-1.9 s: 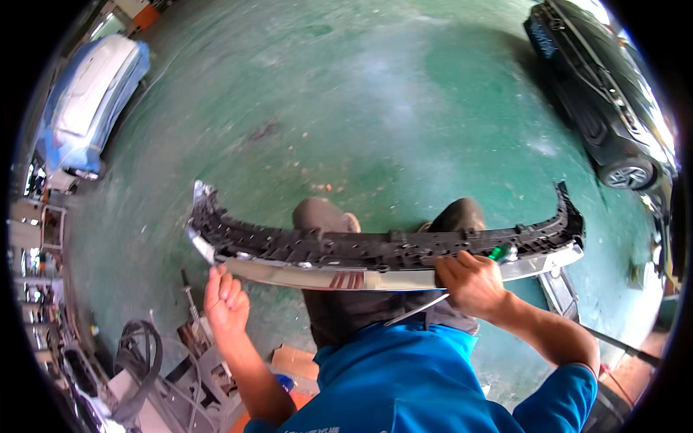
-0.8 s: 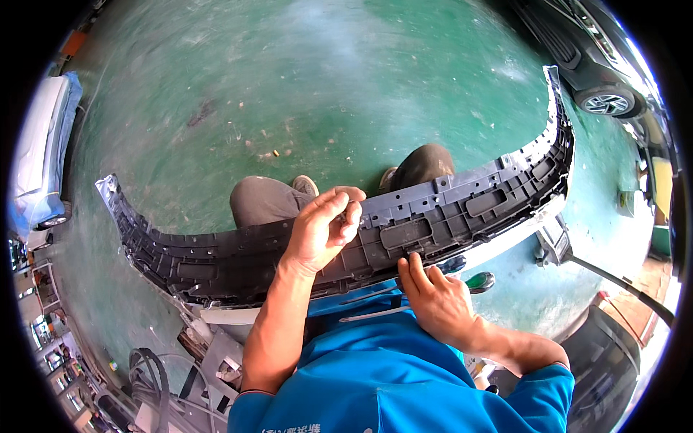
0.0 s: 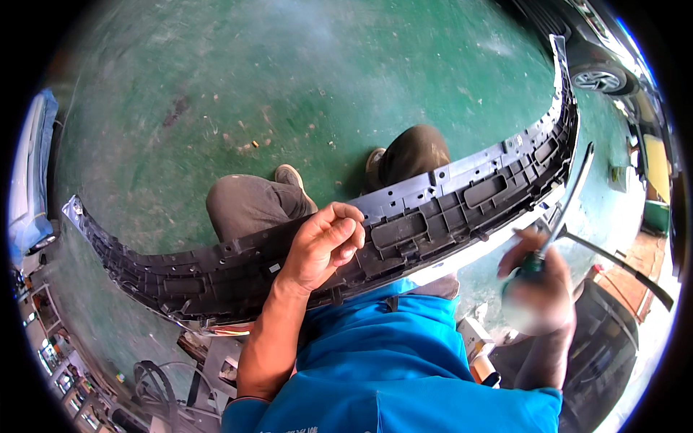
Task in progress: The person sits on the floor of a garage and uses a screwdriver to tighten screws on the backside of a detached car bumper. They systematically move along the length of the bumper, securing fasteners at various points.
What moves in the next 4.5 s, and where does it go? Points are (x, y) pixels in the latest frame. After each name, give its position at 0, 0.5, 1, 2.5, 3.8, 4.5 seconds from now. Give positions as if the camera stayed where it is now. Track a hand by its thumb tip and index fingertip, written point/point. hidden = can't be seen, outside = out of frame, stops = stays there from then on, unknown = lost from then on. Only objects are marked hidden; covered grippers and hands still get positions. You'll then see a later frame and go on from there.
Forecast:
long black and silver car bumper trim: (368, 244) (368, 244) (368, 244) (368, 244) (330, 252) (313, 248)
green and black handled screwdriver: (535, 260) (477, 230) (501, 235) (459, 185) (457, 205) (498, 213)
left hand: (349, 222)/(358, 219) (344, 214)/(359, 206) (323, 222)/(335, 213) (347, 234)/(350, 222) (328, 230)/(310, 206) (322, 216)/(310, 202)
right hand: (506, 292)/(508, 248) (483, 277)/(484, 229) (547, 254)/(550, 232) (492, 170)/(481, 154) (493, 180)/(473, 154) (543, 198)/(532, 152)

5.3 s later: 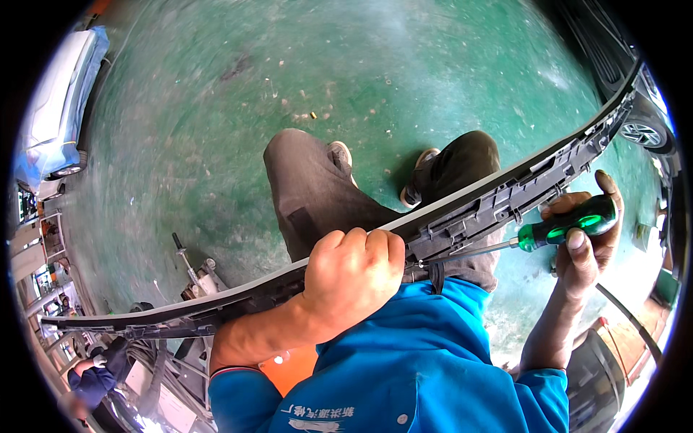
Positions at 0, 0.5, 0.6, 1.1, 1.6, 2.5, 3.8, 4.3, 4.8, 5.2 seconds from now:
long black and silver car bumper trim: (374, 254) (376, 255) (375, 255) (374, 258) (371, 261) (369, 264) stops
green and black handled screwdriver: (531, 236) (507, 234) (503, 234) (456, 283) (431, 288) (436, 290) (442, 291) (452, 312) (443, 288) (439, 301)
left hand: (374, 254)/(375, 251) (378, 260)/(378, 257) (379, 261)/(379, 257) (380, 252)/(379, 255) (388, 253)/(382, 253) (387, 254)/(383, 258) (382, 249)/(377, 254) stops
right hand: (576, 234)/(595, 165) (528, 240)/(559, 160) (522, 240)/(554, 160) (444, 305)/(466, 242) (432, 314)/(430, 252) (435, 331)/(424, 249) (448, 323)/(422, 253) (444, 338)/(421, 272) (444, 324)/(419, 246) (441, 338)/(414, 274)

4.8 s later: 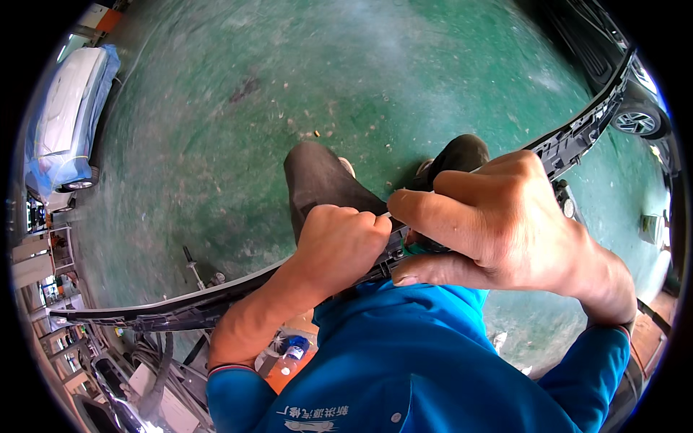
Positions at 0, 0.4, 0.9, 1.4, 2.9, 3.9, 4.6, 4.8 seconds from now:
green and black handled screwdriver: (422, 245) (418, 253) (422, 242) (426, 231) (424, 235) (363, 275) (385, 271) (378, 265)
left hand: (375, 236)/(372, 237) (374, 236)/(371, 240) (379, 234)/(376, 235) (375, 233)/(371, 237) (373, 230)/(370, 232) (391, 260)/(374, 245) (389, 255)/(372, 242) (389, 254)/(372, 243)
right hand: (429, 284)/(395, 206) (426, 295)/(390, 224) (412, 307)/(385, 229) (420, 268)/(400, 195) (404, 268)/(382, 198) (330, 316)/(343, 296) (345, 313)/(367, 298) (330, 274)/(349, 268)

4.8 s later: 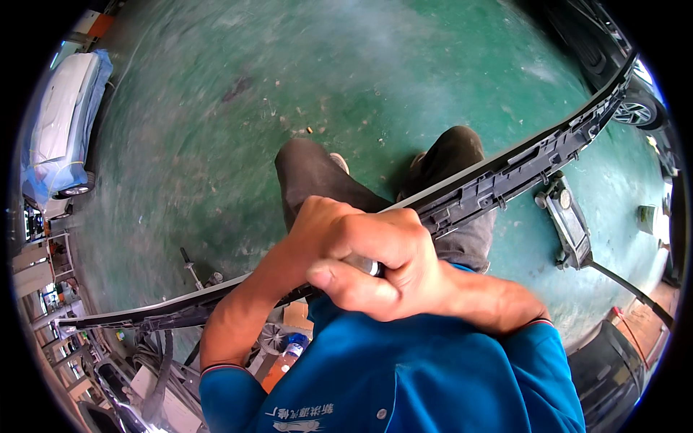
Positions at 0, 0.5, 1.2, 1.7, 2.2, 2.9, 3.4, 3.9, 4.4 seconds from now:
long black and silver car bumper trim: (355, 249) (377, 246) (378, 203) (361, 182) (331, 188) (343, 186) (388, 173) (400, 170) (418, 167)
green and black handled screwdriver: (365, 264) (566, 275) (545, 150) (530, 148) (523, 149) (514, 153) (526, 164) (530, 165) (544, 169)
left hand: (381, 251)/(363, 240) (372, 242)/(356, 233) (337, 209)/(321, 211) (322, 183)/(304, 181) (317, 174)/(304, 170) (349, 252)/(365, 242) (407, 218)/(421, 212) (416, 219)/(424, 213) (434, 195)/(431, 186)
right hand: (317, 275)/(336, 268) (458, 319)/(444, 231) (507, 147)/(520, 137) (493, 146)/(503, 134) (493, 144)/(506, 135) (493, 149)/(505, 144) (487, 148)/(499, 143) stops

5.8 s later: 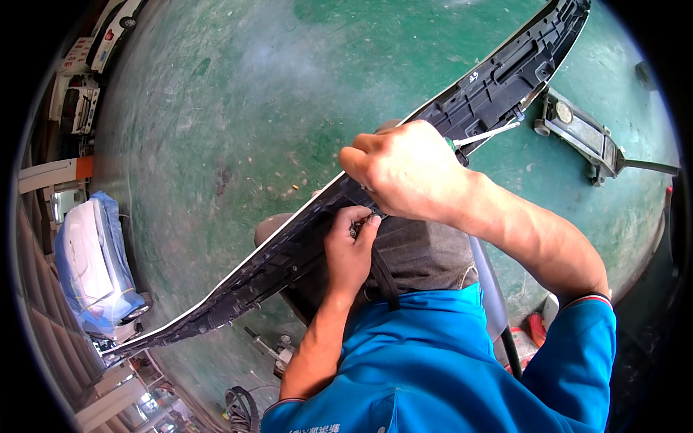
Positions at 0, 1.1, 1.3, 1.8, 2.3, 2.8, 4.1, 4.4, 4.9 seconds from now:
long black and silver car bumper trim: (330, 214) (330, 209) (329, 210) (330, 209) (329, 209) (329, 209) (306, 237) (315, 238) (312, 238)
green and black handled screwdriver: (450, 145) (450, 148) (450, 148) (451, 148) (451, 148) (451, 147) (434, 158) (413, 185) (319, 234)
left hand: (376, 218)/(369, 213) (378, 216)/(374, 209) (377, 219)/(373, 208) (375, 219)/(371, 209) (377, 218)/(373, 211) (375, 216)/(372, 212) (325, 207)/(302, 207) (336, 206)/(310, 210) (342, 206)/(320, 211)
right hand: (370, 180)/(374, 167) (370, 182)/(375, 168) (370, 182)/(375, 168) (373, 181)/(371, 165) (372, 179)/(370, 164) (375, 181)/(371, 164) (382, 179)/(383, 165) (382, 205)/(376, 161) (332, 208)/(354, 194)

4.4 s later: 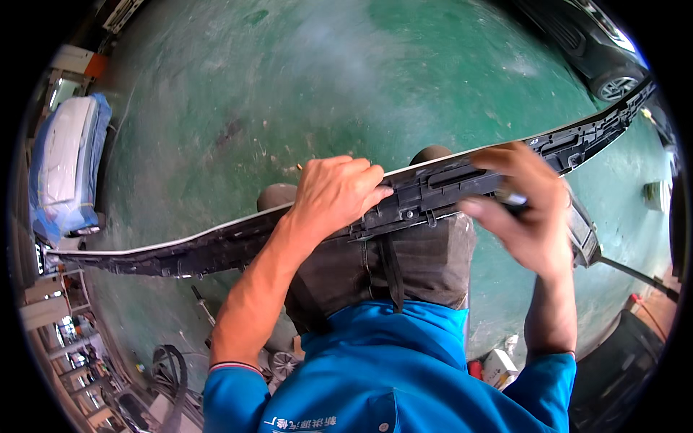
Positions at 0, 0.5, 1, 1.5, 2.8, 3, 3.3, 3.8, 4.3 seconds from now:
green and black handled screwdriver: (511, 199) (454, 203) (436, 201) (405, 213) (446, 194) (434, 198) (439, 192) (432, 193) (431, 197)
left hand: (390, 191)/(366, 184) (395, 194)/(375, 189) (397, 196)/(378, 189) (397, 194)/(379, 189) (400, 194)/(380, 191) (399, 189)/(384, 189) (403, 189)/(386, 184) (402, 188)/(388, 182) (401, 190)/(389, 192)
right hand: (479, 204)/(490, 170) (515, 186)/(508, 184) (492, 183)/(490, 182) (410, 254)/(419, 219) (482, 210)/(480, 169) (476, 219)/(464, 184) (472, 209)/(482, 176) (476, 202)/(465, 177) (474, 213)/(466, 175)

